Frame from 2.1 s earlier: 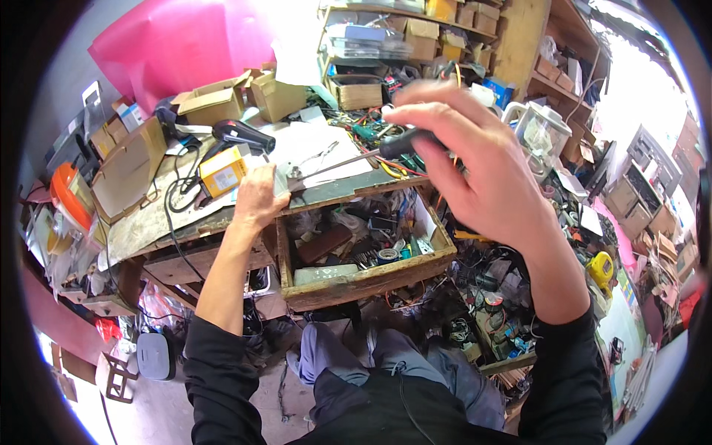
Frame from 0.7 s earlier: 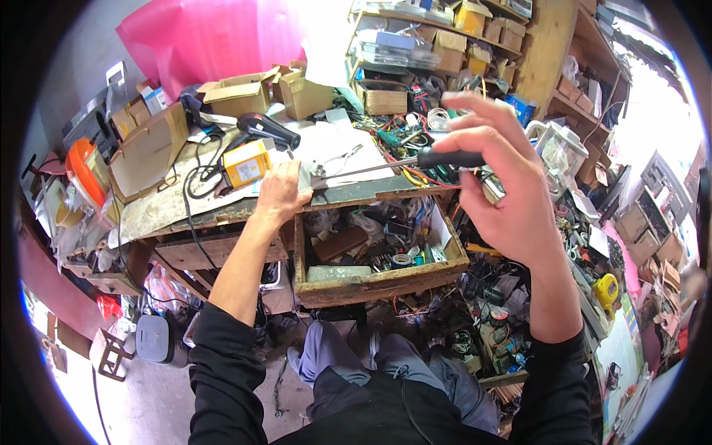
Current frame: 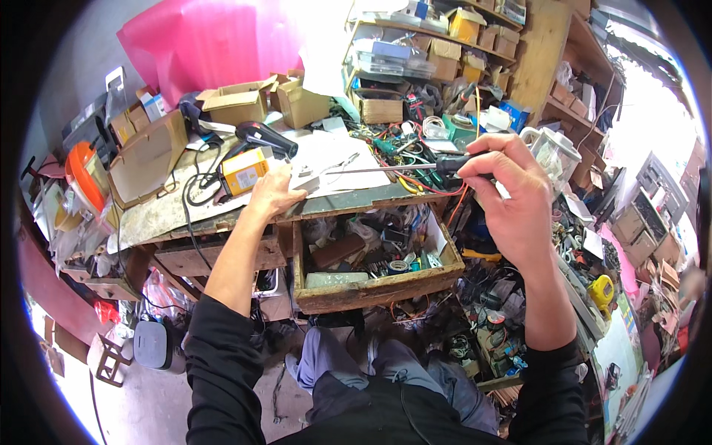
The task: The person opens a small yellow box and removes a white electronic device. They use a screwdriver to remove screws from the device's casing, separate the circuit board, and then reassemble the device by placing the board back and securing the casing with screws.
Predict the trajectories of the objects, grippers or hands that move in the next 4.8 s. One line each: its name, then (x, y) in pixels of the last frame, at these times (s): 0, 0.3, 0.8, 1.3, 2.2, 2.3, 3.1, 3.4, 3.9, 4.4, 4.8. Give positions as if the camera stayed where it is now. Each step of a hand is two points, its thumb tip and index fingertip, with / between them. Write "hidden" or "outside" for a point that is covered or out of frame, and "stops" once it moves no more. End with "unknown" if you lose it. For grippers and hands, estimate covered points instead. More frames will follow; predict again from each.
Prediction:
long screwdriver with black and yellow handle: (432, 166) (441, 161) (452, 186) (463, 205) (412, 215) (409, 210) (368, 169) (364, 164) (369, 155) (356, 146) (366, 143)
white plastic back cover: (303, 176) (313, 166) (302, 174) (290, 183) (296, 185) (296, 183) (299, 183) (296, 180) stops
green circuit board in white casing half: (308, 186) (305, 187) (301, 190) (297, 193) (303, 200) (303, 198) (306, 194) (301, 191) stops
left hand: (307, 193)/(292, 171) (322, 170)/(322, 150) (330, 153)/(320, 151) (287, 203)/(269, 174) (287, 206)/(280, 173) (289, 205)/(281, 172) (293, 203)/(285, 171) (292, 200)/(281, 168) stops
right hand: (473, 174)/(470, 170) (479, 175)/(477, 171) (491, 205)/(491, 199) (503, 228)/(509, 224) (445, 235)/(459, 216) (439, 233)/(461, 204) (399, 175)/(405, 152) (411, 173)/(414, 156) (423, 153)/(399, 122) (425, 142)/(389, 105) (437, 137)/(403, 98)

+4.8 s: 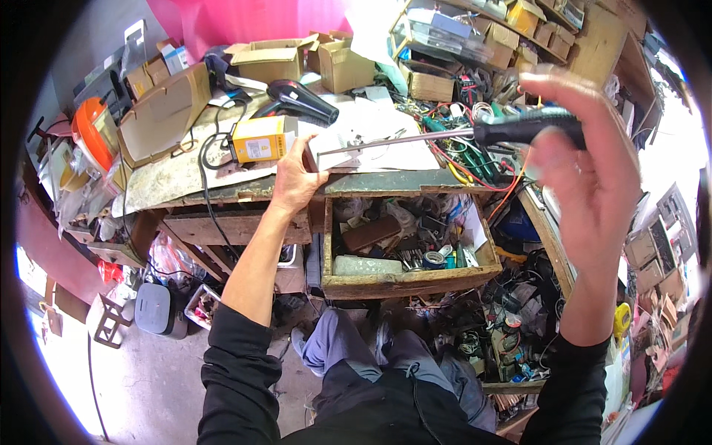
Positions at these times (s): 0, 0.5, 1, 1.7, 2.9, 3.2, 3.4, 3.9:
long screwdriver with black and yellow handle: (472, 131) (473, 126) (495, 130) (514, 163) (491, 176) (481, 174) (469, 168) (434, 151)
white plastic back cover: (333, 149) (332, 151) (336, 150) (348, 148) (333, 138) (329, 129) (309, 116) (301, 159)
left hand: (328, 171)/(317, 135) (326, 171)/(316, 135) (327, 171)/(315, 138) (348, 144)/(345, 116) (338, 150)/(322, 126) (331, 136)/(318, 120) (307, 122)/(304, 113) (278, 153)/(308, 148)
right hand: (555, 147)/(533, 91) (538, 115)/(530, 86) (551, 152)/(551, 147) (546, 192)/(550, 189) (511, 204)/(517, 195) (500, 194)/(506, 183) (482, 182)/(490, 171) (444, 177)/(445, 164)

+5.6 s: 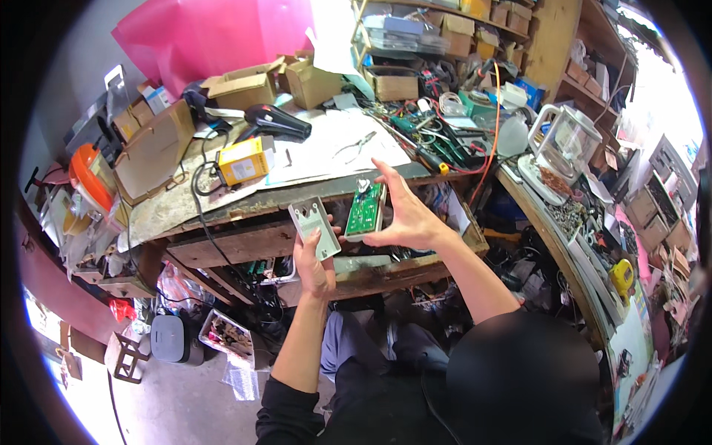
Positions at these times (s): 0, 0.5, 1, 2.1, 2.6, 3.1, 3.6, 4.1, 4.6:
white plastic back cover: (315, 228) (354, 220) (352, 225) (349, 227) (349, 227) (349, 227) (345, 227) (352, 230) (351, 229)
green circuit board in white casing half: (365, 210) (386, 258) (386, 263) (387, 259) (386, 261) (385, 264) (385, 267) stops
left hand: (313, 230)/(319, 215) (375, 229)/(362, 215) (371, 237)/(360, 221) (362, 234)/(362, 221) (365, 239)/(359, 219) (362, 236)/(361, 222) stops
right hand: (368, 240)/(377, 159) (388, 288)/(387, 211) (391, 295)/(388, 220) (396, 294)/(399, 217) (398, 295)/(394, 226) (389, 240)/(385, 229) (382, 241)/(376, 232) (386, 246)/(385, 238) (386, 242)/(383, 238)

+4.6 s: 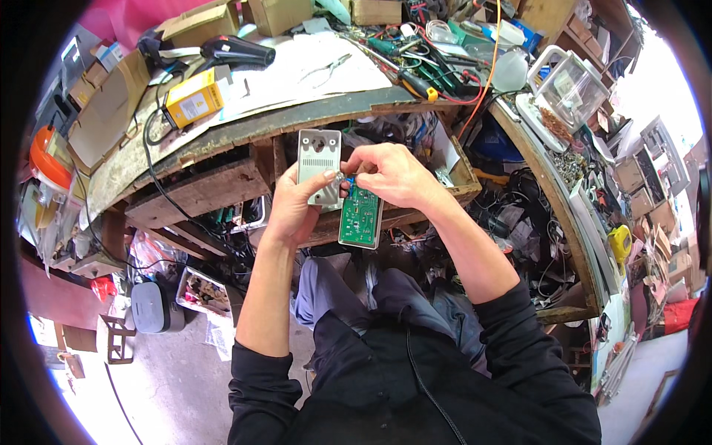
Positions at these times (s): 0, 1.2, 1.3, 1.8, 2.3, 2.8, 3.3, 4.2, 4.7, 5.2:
white plastic back cover: (319, 165) (316, 161) (314, 161) (307, 122) (290, 105) stops
green circuit board in white casing half: (360, 216) (365, 203) (366, 201) (383, 194) (372, 187) (368, 175) (415, 161) (400, 175) (417, 171) (419, 167)
orange power cord with plug: hidden hidden hidden hidden hidden hidden (442, 228) (406, 215) (412, 255) (472, 180)
left hand: (334, 174)/(333, 160) (315, 159)/(326, 152) (314, 159)/(323, 152) (300, 118)/(301, 107) (280, 94)/(266, 82) (387, 196)/(366, 165) (433, 177)/(413, 155) (420, 194)/(385, 157) (431, 188)/(399, 150) (431, 182)/(406, 149)
right hand: (361, 178)/(358, 173) (370, 161)/(377, 158) (373, 159)/(378, 157) (393, 155)/(399, 153) (391, 149)/(393, 151) (380, 147)/(385, 148) (478, 210)/(469, 213) (409, 219)/(406, 222) (422, 233)/(419, 237) (471, 186)/(467, 188)

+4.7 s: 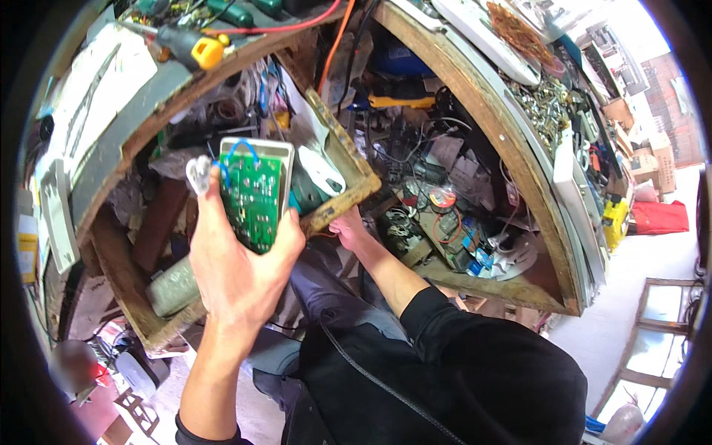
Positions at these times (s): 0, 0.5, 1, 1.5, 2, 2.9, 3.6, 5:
green circuit board in white casing half: (254, 194) (252, 186) (253, 184) (260, 180) (236, 176) (215, 195) (198, 255) (197, 255)
orange power cord with plug: (327, 233) (374, 127) (370, 73) (369, 57) (369, 51) (361, 79) stops
left hand: (286, 214)/(214, 167) (280, 207)/(224, 162) (283, 207)/(220, 161) (283, 205)/(232, 161) (268, 200)/(230, 166) (263, 221)/(207, 166) (158, 247)/(137, 212) (147, 231)/(161, 203)
right hand: (330, 202)/(328, 207) (375, 135)/(371, 137) (375, 62)/(373, 76) (369, 50)/(377, 53) (370, 46)/(374, 50) (227, 165)/(221, 118) (178, 216)/(167, 198) (177, 216)/(173, 195)

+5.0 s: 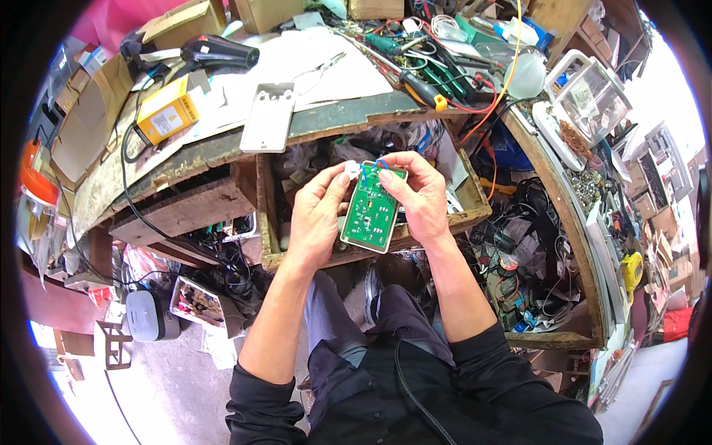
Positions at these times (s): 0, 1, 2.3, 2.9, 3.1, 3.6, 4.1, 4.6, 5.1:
left hand: (345, 174)/(357, 166) (345, 177)/(341, 155) (348, 181)/(339, 154) (342, 180)/(331, 154) (344, 183)/(331, 156) (347, 186)/(332, 168) (334, 177)/(334, 159) (319, 168)/(335, 171) (330, 171)/(342, 170)
right hand: (381, 174)/(380, 163) (386, 171)/(382, 163) (385, 166)/(381, 158) (376, 178)/(374, 166) (374, 175)/(376, 166) (370, 171)/(372, 163) (373, 163)/(374, 158) (373, 157)/(372, 154) (370, 158)/(370, 155)

